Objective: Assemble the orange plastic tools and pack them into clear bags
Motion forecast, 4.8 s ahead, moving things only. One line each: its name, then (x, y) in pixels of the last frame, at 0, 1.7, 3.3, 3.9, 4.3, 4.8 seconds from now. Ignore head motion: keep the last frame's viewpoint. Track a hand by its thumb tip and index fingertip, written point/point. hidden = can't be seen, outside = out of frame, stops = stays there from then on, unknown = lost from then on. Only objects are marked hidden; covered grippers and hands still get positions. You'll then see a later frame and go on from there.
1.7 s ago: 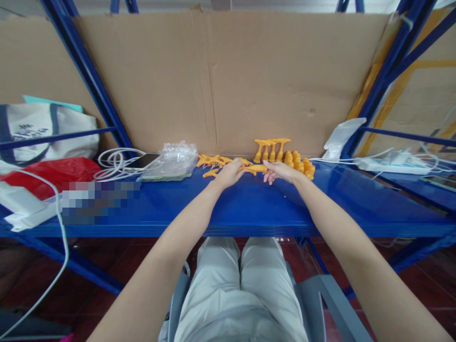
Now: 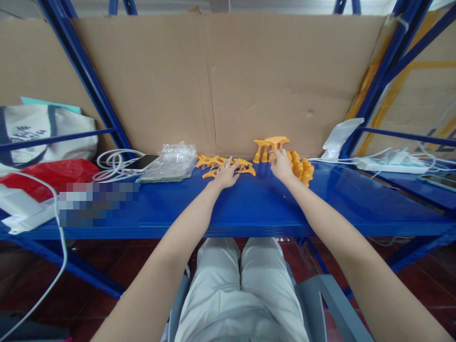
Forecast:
orange T-handle corkscrew: (275, 141) (277, 147) (250, 144) stops
orange plastic sleeve: (274, 155) (273, 166) (250, 159) stops
right hand: (270, 158)/(266, 154) (272, 159)/(265, 158) (249, 158)/(244, 151) (247, 160)/(245, 158) (268, 153)/(272, 152) (280, 161)/(285, 159)

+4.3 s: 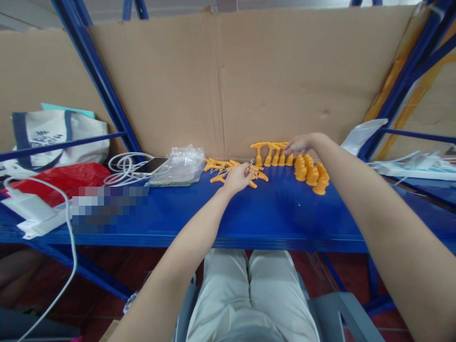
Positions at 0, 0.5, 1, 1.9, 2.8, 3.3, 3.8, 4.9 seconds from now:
orange plastic sleeve: hidden hidden (299, 162) (284, 176) (280, 175) stops
left hand: (252, 172)/(250, 173) (251, 171)/(251, 173) (251, 171)/(250, 173) (251, 171)/(250, 173) (256, 180)/(253, 177) (247, 174)/(248, 172) (248, 181)/(248, 177) (245, 177)/(247, 171)
right hand: (279, 156)/(283, 155) (292, 165)/(297, 163) (296, 171)/(295, 168) (282, 173)/(282, 166) (275, 181)/(279, 180) (279, 180)/(277, 174) (276, 181)/(272, 175) (275, 178)/(270, 171)

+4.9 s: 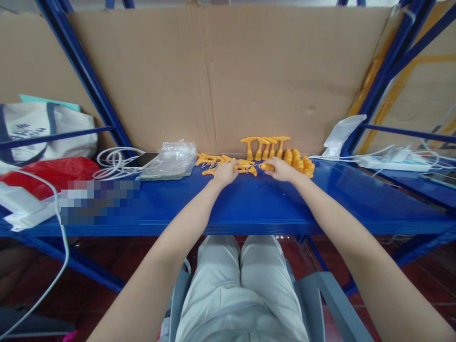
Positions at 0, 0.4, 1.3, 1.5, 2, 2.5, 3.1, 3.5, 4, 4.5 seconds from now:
right hand: (265, 171)/(260, 165) (259, 171)/(252, 163) (258, 160)/(265, 172) (262, 154)/(263, 172) (259, 166)/(263, 167) (260, 158)/(264, 169) (261, 154)/(264, 172) (257, 162)/(260, 167) (260, 161)/(259, 171) (258, 160)/(256, 170)

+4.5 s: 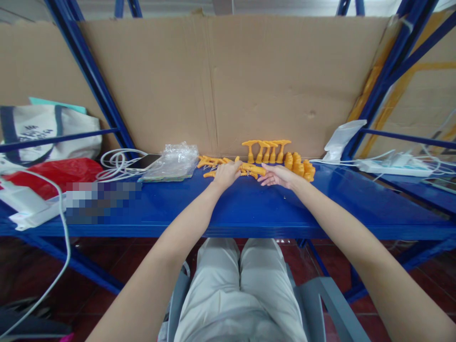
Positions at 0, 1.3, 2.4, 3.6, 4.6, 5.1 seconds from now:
orange T-handle corkscrew: (241, 165) (271, 145) hidden (242, 143) stops
orange plastic sleeve: (259, 171) (270, 164) hidden (243, 157) stops
orange T-handle corkscrew: hidden (238, 175) (241, 178) (241, 177) (240, 161) (244, 183)
left hand: (237, 170)/(239, 163) (237, 177)/(243, 176) (236, 183)/(242, 183) (238, 181)/(244, 180) (243, 164)/(244, 156) (252, 182)/(248, 186)
right hand: (259, 164)/(257, 173) (268, 161)/(264, 154) unknown

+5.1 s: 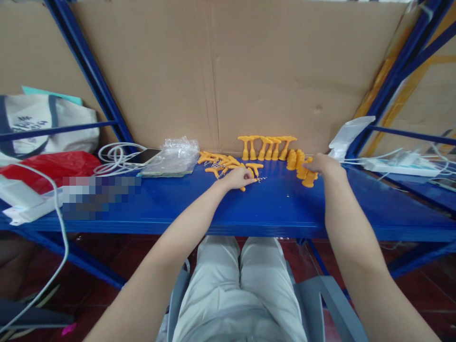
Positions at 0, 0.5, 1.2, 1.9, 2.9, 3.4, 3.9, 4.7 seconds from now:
orange T-handle corkscrew: (245, 180) (243, 182) (246, 169) (243, 168) stops
orange plastic sleeve: (309, 174) (294, 171) (274, 167) (263, 167) stops
left hand: (254, 179)/(249, 183) (245, 185)/(237, 186) (243, 175)/(242, 172) (242, 174)/(241, 165) stops

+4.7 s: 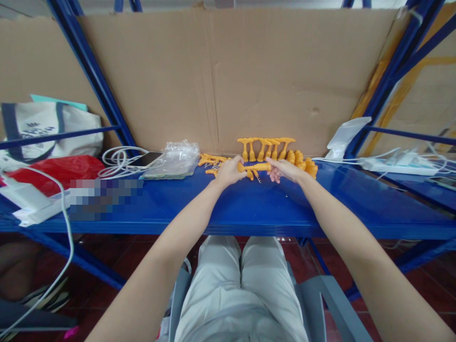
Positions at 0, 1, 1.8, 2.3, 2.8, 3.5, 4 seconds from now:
orange T-handle corkscrew: (244, 168) (275, 159) (278, 161) (278, 161) (278, 161) hidden hidden
orange plastic sleeve: (264, 167) (286, 163) (287, 167) (287, 167) (287, 167) hidden hidden
orange T-handle corkscrew: hidden hidden (244, 173) (244, 173) (243, 165) (235, 156) hidden
orange plastic sleeve: hidden hidden hidden (299, 173) (295, 175) (269, 171) (264, 174)
left hand: (243, 173)/(242, 164) (245, 178)/(251, 174) (242, 178)/(251, 177) (243, 175)/(249, 175) (243, 169)/(251, 160) (234, 163)/(243, 160) unknown
right hand: (263, 156)/(267, 173) (282, 162)/(280, 157) (289, 166)/(285, 167) (291, 165)/(294, 158) (287, 178)/(292, 174) (267, 176)/(262, 172) (262, 179)/(257, 174)

